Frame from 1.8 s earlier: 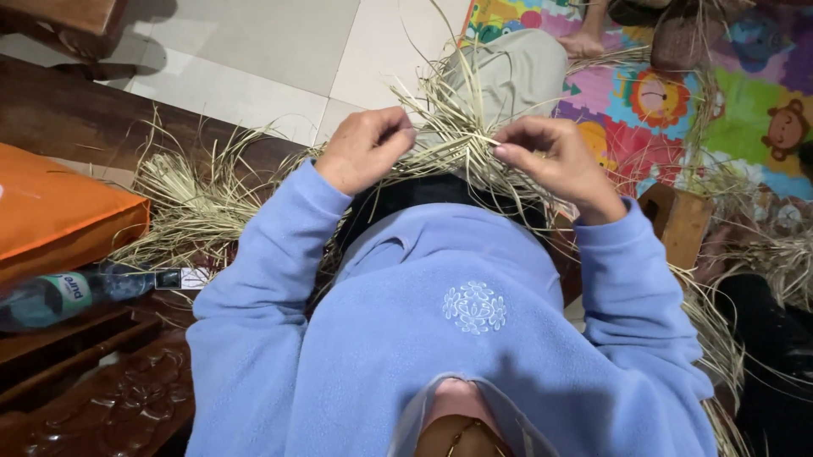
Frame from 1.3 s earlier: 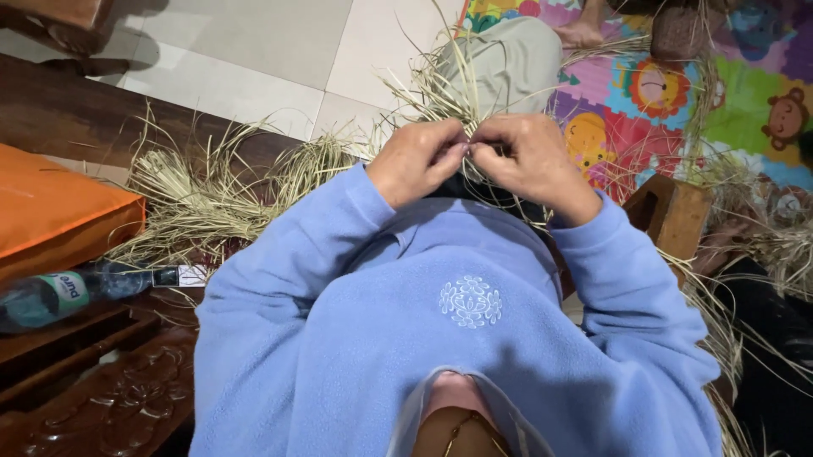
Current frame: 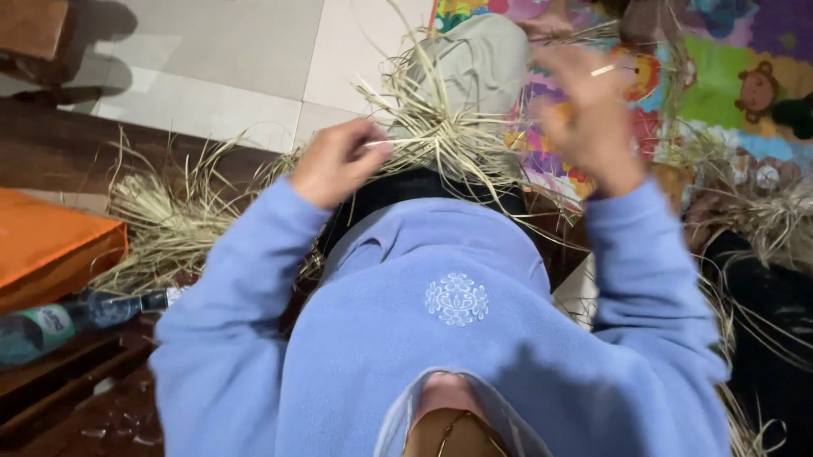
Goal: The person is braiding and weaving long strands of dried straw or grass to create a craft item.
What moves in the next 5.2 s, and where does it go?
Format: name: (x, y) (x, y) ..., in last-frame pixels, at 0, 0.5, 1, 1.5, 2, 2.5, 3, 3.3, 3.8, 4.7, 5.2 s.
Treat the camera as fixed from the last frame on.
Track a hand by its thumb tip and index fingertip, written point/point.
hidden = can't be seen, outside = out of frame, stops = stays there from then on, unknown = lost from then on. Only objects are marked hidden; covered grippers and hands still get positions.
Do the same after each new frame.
left hand: (384, 149)/(380, 150) (343, 133)/(340, 143) (413, 125)/(402, 124) (412, 141)/(412, 135) (340, 151)/(336, 150) (307, 155)/(307, 156) (281, 153)/(284, 153) (298, 136)/(292, 125) (424, 124)/(421, 119) (423, 134)/(426, 139) (431, 139)/(430, 138)
right hand: (539, 104)/(536, 59) (478, 130)/(473, 124) (449, 114)/(453, 107) (434, 129)/(434, 119) (462, 98)/(463, 95) (450, 111)/(449, 105) (448, 115)/(447, 112) (444, 120)/(446, 117) (442, 121)/(442, 117) (439, 124)/(440, 121) (438, 144)/(437, 127)

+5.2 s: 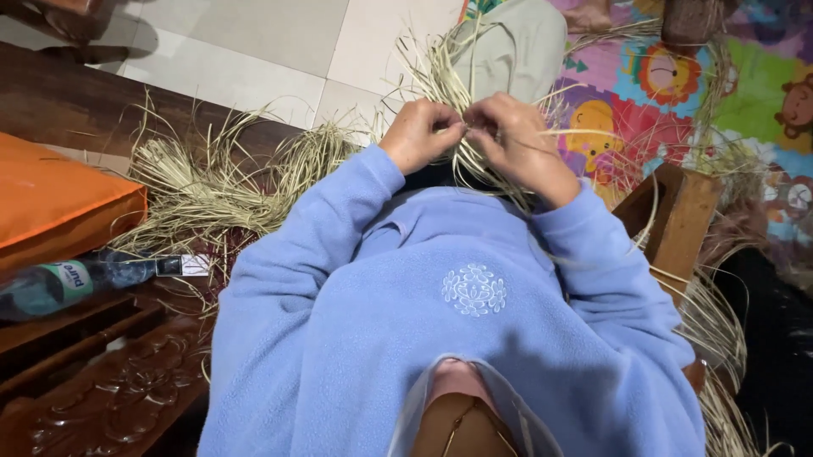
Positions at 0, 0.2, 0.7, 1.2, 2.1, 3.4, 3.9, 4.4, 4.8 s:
partly woven straw bundle: (464, 132) (466, 131) (463, 134) (463, 130) (466, 127) (467, 126) (459, 126) (445, 129) (448, 119)
single long straw strand: hidden hidden hidden hidden hidden hidden (565, 182) (612, 201) (617, 209)
left hand: (460, 132)/(459, 131) (463, 134)/(461, 131) (455, 129)/(461, 132) (456, 135)/(454, 131) (456, 120)/(451, 131) (460, 124)/(454, 134) (439, 114)/(431, 126) (425, 115)/(420, 126) (433, 115)/(422, 118)
right hand: (468, 137)/(468, 119) (469, 127)/(470, 119) (470, 148)/(466, 143) (471, 124)/(475, 111) (467, 153)/(477, 149) (468, 153)/(471, 140) (598, 186)/(588, 184) (642, 202)/(634, 200) (642, 225)/(637, 221)

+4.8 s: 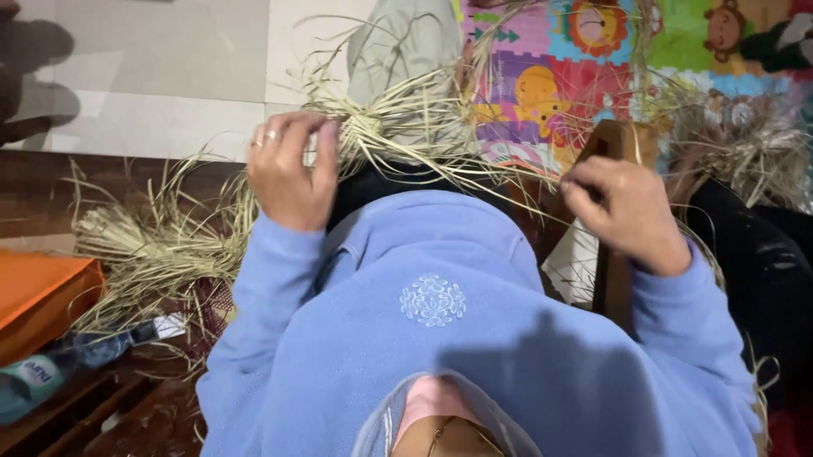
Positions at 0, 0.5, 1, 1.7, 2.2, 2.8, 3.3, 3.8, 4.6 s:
partly woven straw bundle: (363, 127) (349, 135) stops
single long straw strand: (546, 179) (483, 214) (503, 194) (527, 214) (488, 219) (378, 100) (434, 108) (446, 87) (414, 143)
left hand: (341, 129)/(332, 134) (473, 230)/(475, 224) (467, 244)/(467, 241) (473, 244)/(469, 239) (471, 222)/(476, 188) (300, 158)/(305, 162) (194, 171)/(195, 174) (173, 186)/(172, 188) (383, 180)/(389, 176)
right hand: (571, 189)/(568, 186) (477, 229)/(489, 226) (479, 234)/(482, 251) (488, 239)/(480, 254) (517, 220)/(492, 192) unknown

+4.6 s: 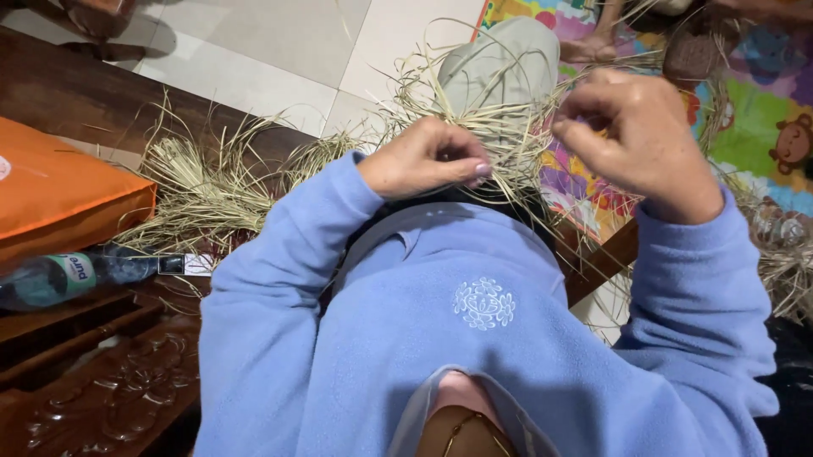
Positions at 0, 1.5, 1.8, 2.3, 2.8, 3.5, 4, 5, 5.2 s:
single long straw strand: (523, 150) (549, 152) (550, 145) (552, 145) (565, 122) (579, 111) (583, 115) (619, 163) (616, 165)
left hand: (482, 175)/(486, 173) (489, 179)/(495, 180) (494, 181)/(498, 186) (494, 196)/(495, 202) (484, 219)/(483, 223) (464, 240)/(464, 244) (519, 152)/(523, 144) (545, 172)/(546, 169) (543, 180)/(548, 174)
right hand: (564, 128)/(563, 119) (501, 173)/(505, 167) (505, 166)/(504, 170) (517, 160)/(523, 164) (538, 143)/(545, 148) (566, 120)/(572, 126) (567, 121)/(571, 123) (563, 162)/(570, 162) (564, 159)/(575, 162)

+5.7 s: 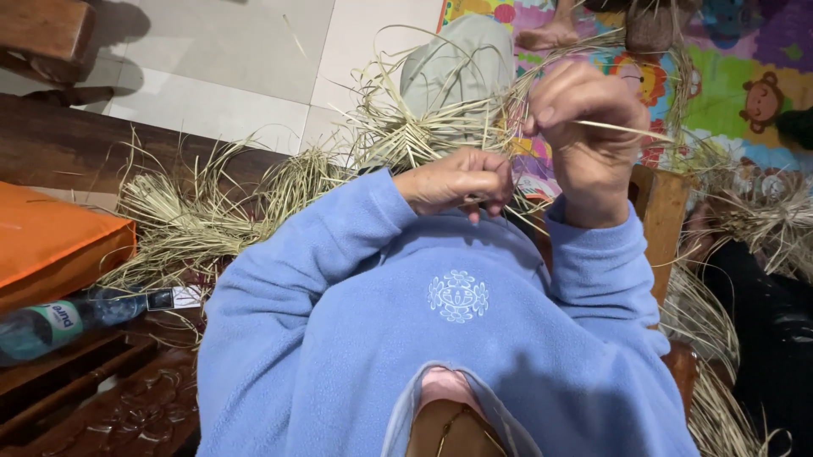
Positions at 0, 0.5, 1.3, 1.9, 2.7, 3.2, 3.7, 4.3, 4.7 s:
single long straw strand: (591, 124) (675, 86) (480, 128) (658, 64) (458, 161) (460, 166) (458, 168) (451, 163) (448, 163)
left hand: (502, 191)/(497, 192) (481, 213)/(477, 215) (393, 169)/(396, 141) (431, 190)/(437, 193) (453, 153)/(454, 144) (454, 161)/(456, 156) (450, 162)/(453, 160) (441, 153)/(444, 151) (427, 146)/(431, 140)
right hand: (535, 122)/(550, 121) (620, 64)/(649, 69) (452, 141)/(457, 141) (764, 45)/(725, 57) (447, 176)/(455, 172) (467, 163)/(469, 164) (462, 163)/(464, 166) (462, 168)/(465, 170) (465, 176)/(467, 177)

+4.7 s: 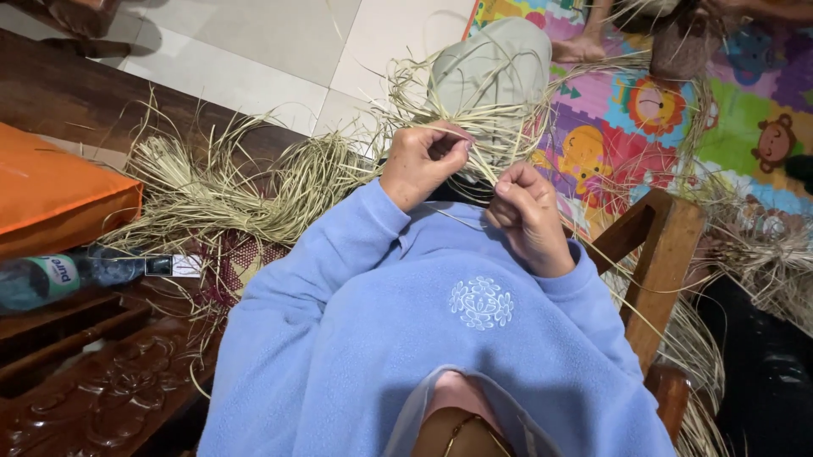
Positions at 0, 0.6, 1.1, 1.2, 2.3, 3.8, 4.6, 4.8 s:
single long straw strand: (484, 168) (483, 164) (483, 176) (480, 173) (448, 177) (462, 158) (404, 167) (392, 168)
left hand: (465, 148)/(470, 143) (427, 107)/(433, 104) (475, 177)/(476, 169) (480, 180)/(478, 174) (404, 87)/(402, 91) (455, 144)/(452, 129) (248, 10)/(250, 22) unknown
right hand: (500, 182)/(502, 184) (511, 196)/(512, 196) (492, 181)/(492, 179) (490, 182)/(489, 180) (463, 225)/(466, 225) (473, 174)/(471, 172) (441, 212)/(442, 215) (440, 216)/(442, 218)

